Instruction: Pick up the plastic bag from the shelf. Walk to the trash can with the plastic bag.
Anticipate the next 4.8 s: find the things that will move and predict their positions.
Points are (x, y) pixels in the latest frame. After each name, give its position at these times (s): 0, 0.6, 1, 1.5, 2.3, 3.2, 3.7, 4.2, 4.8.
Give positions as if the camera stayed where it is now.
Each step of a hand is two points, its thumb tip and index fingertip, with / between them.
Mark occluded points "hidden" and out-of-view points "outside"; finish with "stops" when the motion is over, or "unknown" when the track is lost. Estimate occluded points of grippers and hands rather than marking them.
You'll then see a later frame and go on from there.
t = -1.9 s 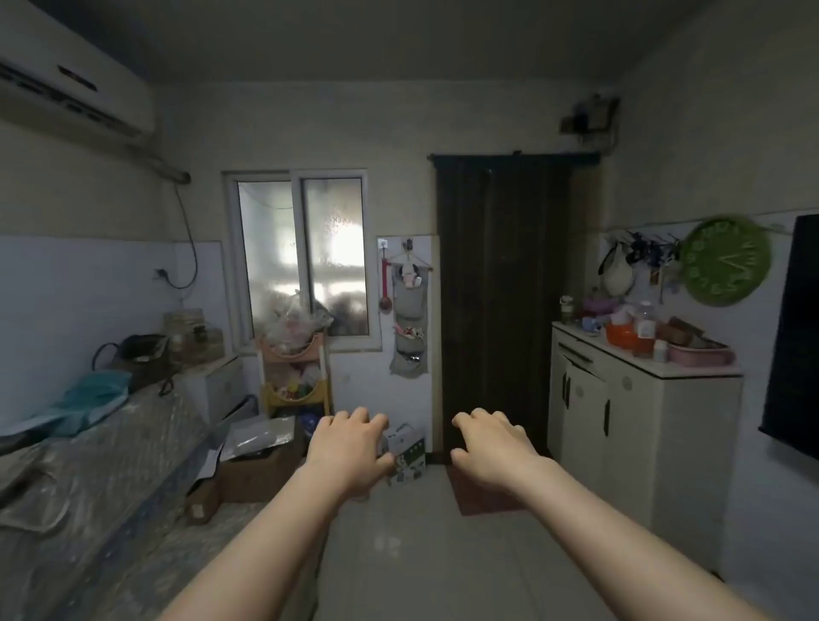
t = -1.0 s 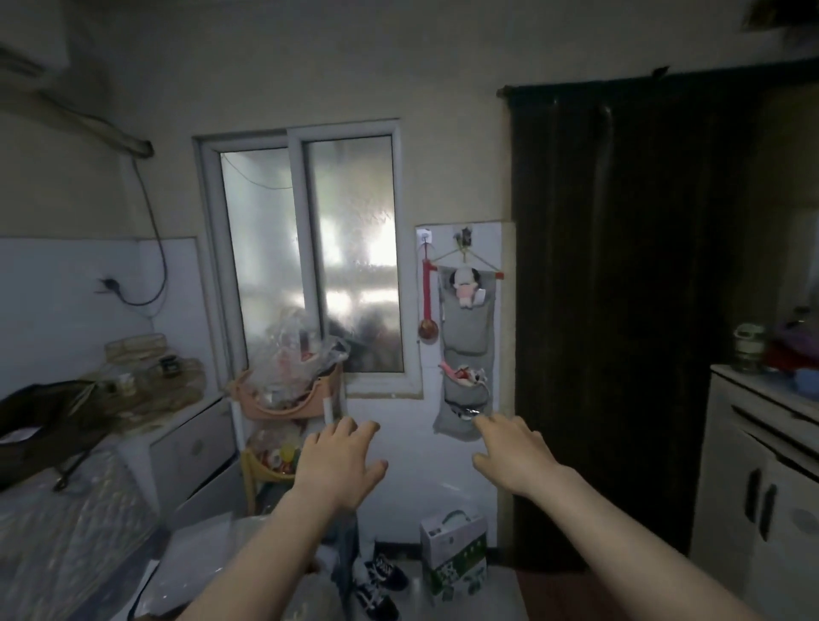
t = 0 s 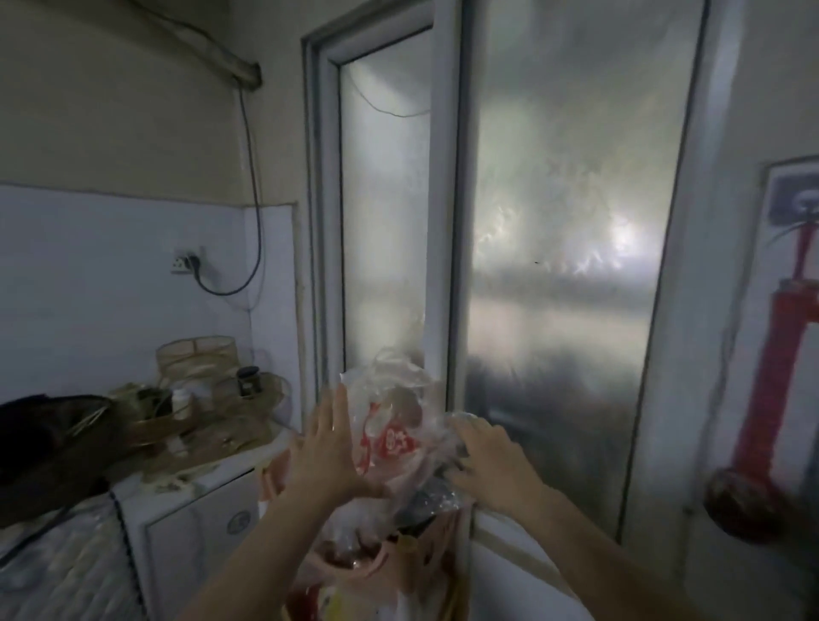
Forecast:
clear plastic bag with red print: (390, 442) (358, 449) (383, 415) (737, 613) hidden hidden hidden hidden hidden
left hand: (394, 485)/(336, 379) (317, 377)/(311, 381) (363, 314)/(360, 329) (763, 475)/(714, 438) unknown
right hand: (440, 463)/(442, 416) (384, 371)/(386, 359) (431, 324)/(429, 327) outside unknown

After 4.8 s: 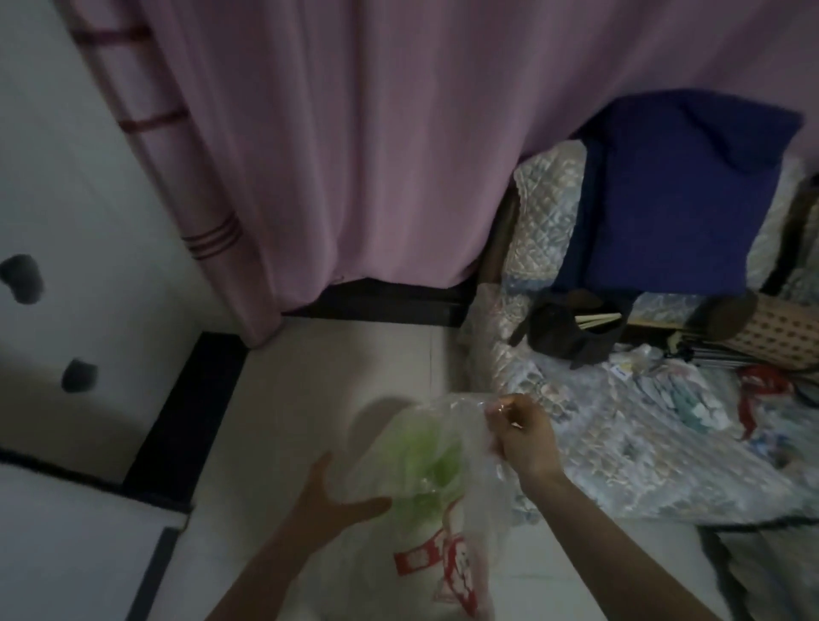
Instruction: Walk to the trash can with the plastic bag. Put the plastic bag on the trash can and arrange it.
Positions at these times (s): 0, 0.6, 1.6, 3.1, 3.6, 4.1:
clear plastic bag with red print: (416, 512) (423, 442) (415, 467) (421, 472) (423, 467) (414, 459)
left hand: (392, 503)/(334, 448) (385, 448)/(380, 447) (404, 455)/(392, 440) (391, 430)/(383, 430) (407, 486)/(402, 436) (379, 486)/(383, 430)
right hand: (491, 409)/(492, 420) (467, 417)/(466, 415) (439, 474)/(452, 464) (455, 440)/(454, 447) (441, 501)/(456, 464) (441, 480)/(455, 440)

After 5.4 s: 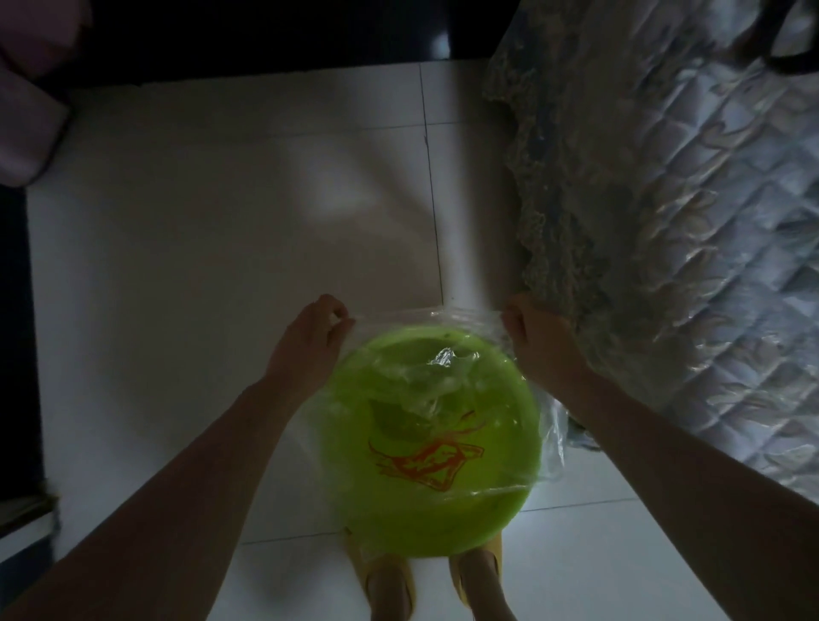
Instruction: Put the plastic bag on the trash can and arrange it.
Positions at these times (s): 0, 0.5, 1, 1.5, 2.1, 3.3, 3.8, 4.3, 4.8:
clear plastic bag with red print: (433, 416) (428, 412) (429, 436) (427, 435) (423, 443) (434, 451) (426, 473) (415, 472) (409, 470)
left hand: (350, 318)/(342, 317) (370, 331)/(352, 327) (310, 389)/(294, 366) (346, 556)/(350, 545) outside/(352, 583) (311, 457)/(289, 455) (421, 471)/(407, 377) (393, 432)/(397, 346) (382, 506)/(403, 423)
right hand: (506, 311)/(506, 319) (493, 323)/(491, 326) (550, 356)/(551, 361) (524, 561)/(505, 547) (507, 602)/(494, 593) (330, 531)/(289, 450) (510, 472)/(535, 426) (540, 469)/(526, 457) (462, 523)/(443, 426)

